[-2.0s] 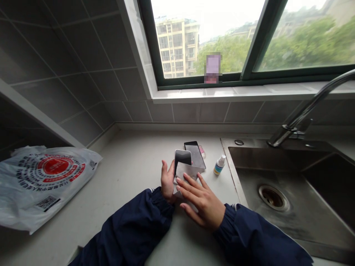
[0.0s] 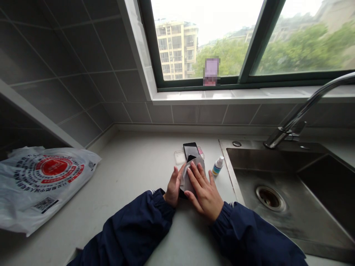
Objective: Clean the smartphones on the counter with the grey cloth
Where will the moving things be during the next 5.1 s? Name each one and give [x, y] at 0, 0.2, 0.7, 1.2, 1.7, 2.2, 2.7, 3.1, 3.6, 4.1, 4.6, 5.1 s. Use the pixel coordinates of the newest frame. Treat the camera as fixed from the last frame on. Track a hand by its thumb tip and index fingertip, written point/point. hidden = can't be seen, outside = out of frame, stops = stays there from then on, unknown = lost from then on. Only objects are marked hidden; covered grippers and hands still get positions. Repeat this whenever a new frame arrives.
lilac smartphone: [188, 177] [188, 180] [188, 182] [188, 178] [189, 180] [189, 181] [190, 183] [183, 171] [184, 171] [189, 184] [188, 182] [183, 171]
grey cloth: [192, 173] [192, 171] [194, 172] [191, 171] [193, 170] [192, 170] [195, 171] [184, 177] [184, 174] [195, 172] [193, 172] [185, 176]
left hand: [177, 165]/[193, 161] [180, 167]/[195, 162] [181, 167]/[193, 161] [179, 166]/[190, 161] [181, 168]/[192, 161] [180, 167]/[191, 161] [182, 171]/[193, 163] [168, 163]/[182, 157] [170, 161]/[185, 157] [182, 169]/[195, 163] [179, 167]/[191, 161] [171, 162]/[184, 157]
right hand: [187, 190]/[189, 168] [190, 185]/[196, 164] [193, 182]/[200, 162] [191, 186]/[193, 165] [191, 185]/[195, 165] [192, 184]/[195, 164] [193, 182]/[199, 162] [181, 204]/[176, 183] [185, 196]/[182, 176] [193, 184]/[200, 164] [191, 187]/[196, 165] [184, 199]/[186, 173]

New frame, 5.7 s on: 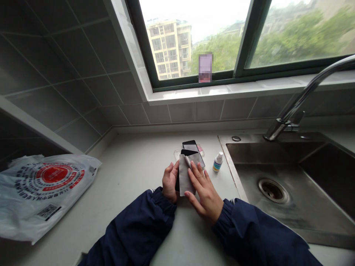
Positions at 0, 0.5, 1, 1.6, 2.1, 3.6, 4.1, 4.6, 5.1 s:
lilac smartphone: [186, 171] [190, 182] [191, 183] [188, 177] [186, 173] [188, 183] [184, 170] [184, 169] [186, 170]
grey cloth: [190, 173] [196, 166] [196, 169] [192, 170] [188, 173] [196, 172] [189, 175] [183, 180] [185, 179]
left hand: [174, 162]/[187, 157] [182, 166]/[196, 161] [183, 167]/[197, 162] [178, 163]/[195, 159] [174, 161]/[190, 157] [175, 160]/[198, 161] [165, 158]/[186, 154] [163, 158]/[185, 154] [167, 159]/[187, 155]
right hand: [188, 191]/[189, 169] [195, 180]/[201, 159] [192, 182]/[198, 161] [189, 188]/[186, 169] [186, 196]/[181, 176] [194, 180]/[199, 159] [190, 190]/[185, 172] [186, 204]/[178, 187] [182, 209]/[177, 183]

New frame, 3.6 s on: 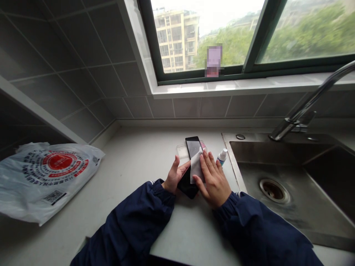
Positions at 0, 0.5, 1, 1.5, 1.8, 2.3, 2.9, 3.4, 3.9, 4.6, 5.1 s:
lilac smartphone: [191, 178] [187, 165] [186, 164] [189, 165] [191, 173] [191, 177] [186, 165] [191, 167] [191, 173] stops
grey cloth: [199, 167] [192, 170] [186, 174] [187, 173] [196, 168] [196, 168] [186, 174] [190, 171] [196, 168] [199, 167] [198, 166]
left hand: [178, 154]/[201, 156] [169, 152]/[189, 150] [167, 152]/[188, 150] [170, 153]/[191, 151] [179, 157]/[199, 155] [181, 164]/[199, 158] [168, 153]/[183, 149] [174, 156]/[186, 150] [178, 158]/[193, 152] stops
right hand: [196, 175]/[203, 155] [192, 184]/[187, 167] [188, 198]/[180, 181] [183, 202]/[179, 177] [189, 185]/[191, 162] [189, 186]/[192, 162] [186, 203]/[176, 185] [186, 195]/[181, 177] [192, 182]/[191, 163] [193, 180]/[192, 162] [194, 180]/[192, 163]

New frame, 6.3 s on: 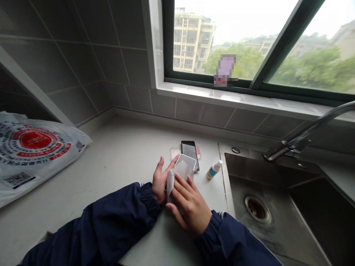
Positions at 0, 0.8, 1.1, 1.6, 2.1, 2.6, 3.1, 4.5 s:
lilac smartphone: [182, 174] [182, 185] [182, 187] [180, 171] [178, 169] [180, 187] [181, 179] [181, 174]
grey cloth: [177, 183] [187, 176] [189, 176] [176, 180] [179, 177] [191, 172] [185, 175] [181, 174]
left hand: [164, 157]/[182, 156] [173, 164]/[190, 158] [175, 165]/[193, 160] [163, 155]/[179, 153] [164, 155]/[184, 155] [176, 166]/[194, 164] [172, 160]/[191, 161] [171, 158]/[188, 160]
right hand: [170, 203]/[167, 186] [182, 187]/[188, 166] [184, 186]/[190, 165] [172, 205]/[166, 187] [176, 194]/[173, 176] [186, 184]/[196, 164] [176, 195]/[178, 173] [176, 196]/[173, 183]

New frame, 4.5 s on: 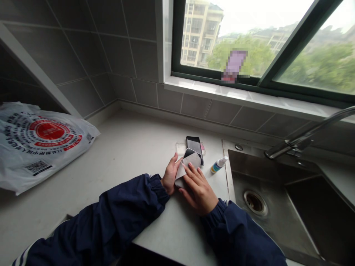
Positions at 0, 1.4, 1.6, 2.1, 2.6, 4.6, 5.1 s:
lilac smartphone: [187, 168] [188, 166] [188, 164] [194, 158] [192, 157] [184, 166] [183, 174]
grey cloth: [187, 168] [188, 168] [189, 166] [201, 176] [197, 181] [181, 174] [188, 154]
left hand: [178, 153]/[194, 156] [179, 153]/[194, 155] [177, 153]/[191, 153] [179, 154]/[183, 148] [179, 151]/[182, 150] [174, 153]/[196, 164] [181, 161]/[184, 149]
right hand: [183, 188]/[180, 176] [185, 188]/[180, 173] [188, 184]/[181, 175] [199, 177]/[199, 165] [205, 168]/[203, 160] [175, 196]/[177, 171] [172, 168]/[179, 147]

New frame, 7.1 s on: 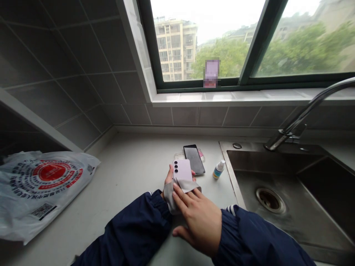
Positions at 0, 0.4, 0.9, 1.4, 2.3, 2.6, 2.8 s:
grey cloth: [179, 194] [184, 180] [180, 187] [182, 181] [184, 181] [184, 181] [183, 187]
left hand: [172, 164]/[193, 174] [177, 170]/[189, 169] [177, 166]/[194, 174] [180, 170]/[193, 166] [178, 168]/[194, 164] [178, 168]/[195, 167] [177, 166]/[195, 173]
right hand: [170, 232]/[172, 191] [173, 205]/[177, 173] [175, 216]/[178, 181] [180, 204]/[181, 172] [181, 202]/[183, 171] [180, 204]/[182, 173] [176, 217]/[178, 180]

